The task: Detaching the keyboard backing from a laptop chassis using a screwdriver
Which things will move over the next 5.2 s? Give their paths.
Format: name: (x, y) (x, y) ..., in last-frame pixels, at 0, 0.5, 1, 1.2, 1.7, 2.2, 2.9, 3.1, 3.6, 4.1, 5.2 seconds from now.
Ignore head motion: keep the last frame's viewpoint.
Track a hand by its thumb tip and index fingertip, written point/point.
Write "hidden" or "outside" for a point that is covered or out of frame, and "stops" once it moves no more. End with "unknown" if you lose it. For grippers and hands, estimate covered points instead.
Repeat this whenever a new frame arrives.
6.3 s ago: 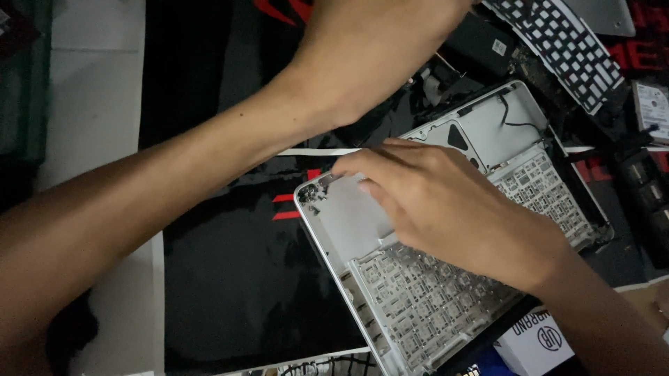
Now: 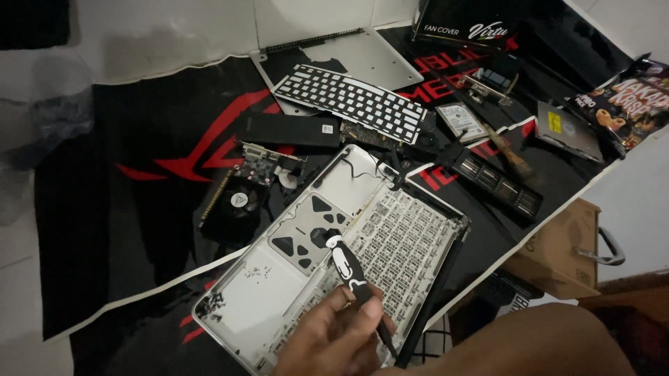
black and white screwdriver: (355, 282) (353, 281) (334, 247) (318, 226) (383, 239) (438, 249) (432, 251) (428, 248) (461, 270) (466, 279) (435, 358)
left hand: (375, 299)/(383, 295) (374, 296)/(380, 295) (354, 267)/(365, 255) (340, 242)/(342, 245) (372, 293)/(357, 272) outside/(350, 311) outside/(332, 358) (323, 373)/(330, 359) outside/(329, 361) (322, 375)/(331, 361) outside/(323, 368)

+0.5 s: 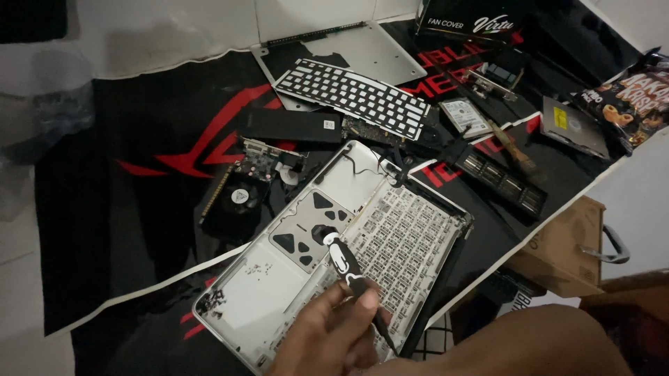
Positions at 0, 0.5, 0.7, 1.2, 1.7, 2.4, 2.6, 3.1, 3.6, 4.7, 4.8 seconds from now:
black and white screwdriver: (353, 279) (334, 244) (318, 223) (384, 237) (439, 247) (433, 249) (429, 246) (462, 268) (467, 278) (435, 357) (486, 335)
left hand: (374, 294)/(380, 293) (354, 265)/(365, 253) (340, 240)/(342, 242) (372, 292)/(357, 271) outside/(350, 310) (324, 375)/(331, 356) (322, 372)/(329, 357) outside/(328, 359) (321, 374)/(330, 359) outside/(323, 366) outside/(320, 369)

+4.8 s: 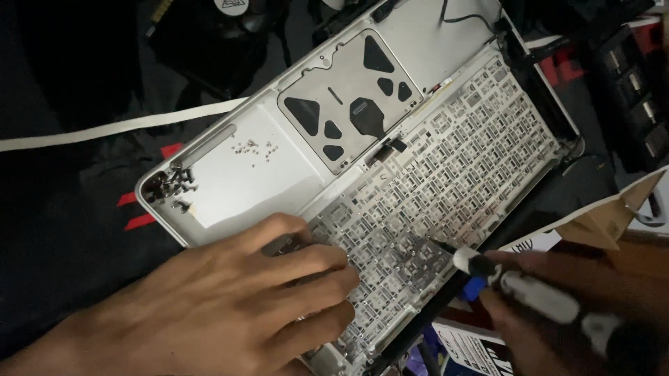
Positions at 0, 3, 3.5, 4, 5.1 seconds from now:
black and white screwdriver: (535, 296) (535, 233) (530, 236) (516, 243) (479, 349)
left hand: (336, 363)/(339, 316) (448, 254)/(449, 229) (452, 259)/(449, 232) (452, 262)/(448, 237) (471, 294)/(468, 300)

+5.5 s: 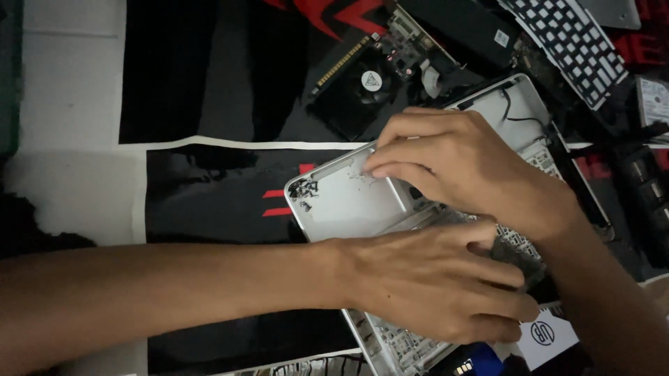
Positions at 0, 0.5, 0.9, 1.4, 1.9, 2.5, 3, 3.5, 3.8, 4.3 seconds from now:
black and white screwdriver: (523, 356) (517, 357) (597, 294) (649, 276) (627, 222) (635, 221) (632, 320) (610, 315) (609, 317) (611, 344)
left hand: (519, 331)/(507, 322) (515, 321)/(511, 319) (518, 300)/(519, 275) (471, 296)/(569, 230) (449, 288)/(520, 317) (485, 300)/(543, 335) (472, 280)/(509, 311) (473, 277)/(487, 302) (478, 274)/(480, 298) (455, 272)/(438, 290)
right hand: (376, 170)/(368, 165) (426, 148)/(407, 139) unknown

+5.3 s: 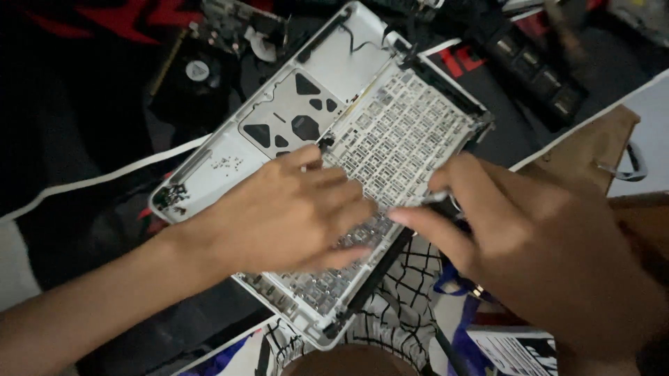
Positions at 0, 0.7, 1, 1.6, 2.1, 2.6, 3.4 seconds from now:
black and white screwdriver: (450, 206) (442, 205) (438, 205) (425, 209) (433, 215) (439, 216) (452, 220)
left hand: (370, 253)/(364, 217) (413, 241)/(409, 227) (417, 246)/(411, 232) (417, 250)/(397, 236) (415, 251)/(405, 237) (413, 247)/(407, 236) (412, 242)/(421, 226)
right hand: (404, 224)/(452, 204) (409, 233)/(413, 198) (413, 224)/(450, 162) (396, 221)/(445, 195) (425, 254)/(465, 203) (403, 225)/(450, 205) (423, 244)/(461, 188)

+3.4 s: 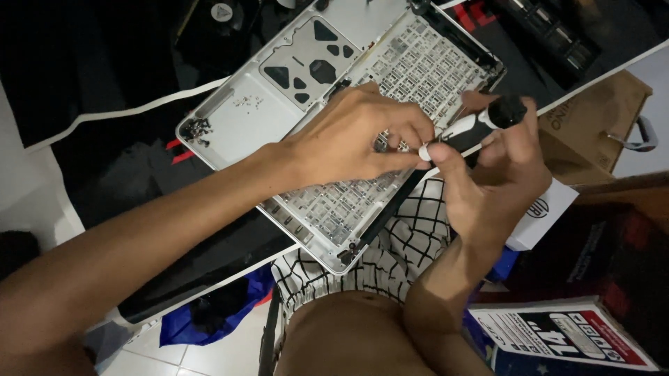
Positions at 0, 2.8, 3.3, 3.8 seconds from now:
black and white screwdriver: (465, 132) outside hidden hidden
left hand: (426, 163)/(435, 145) (403, 72)/(381, 37) outside (316, 68)/(283, 28)
right hand: (439, 145)/(476, 97) (464, 4)/outside unknown

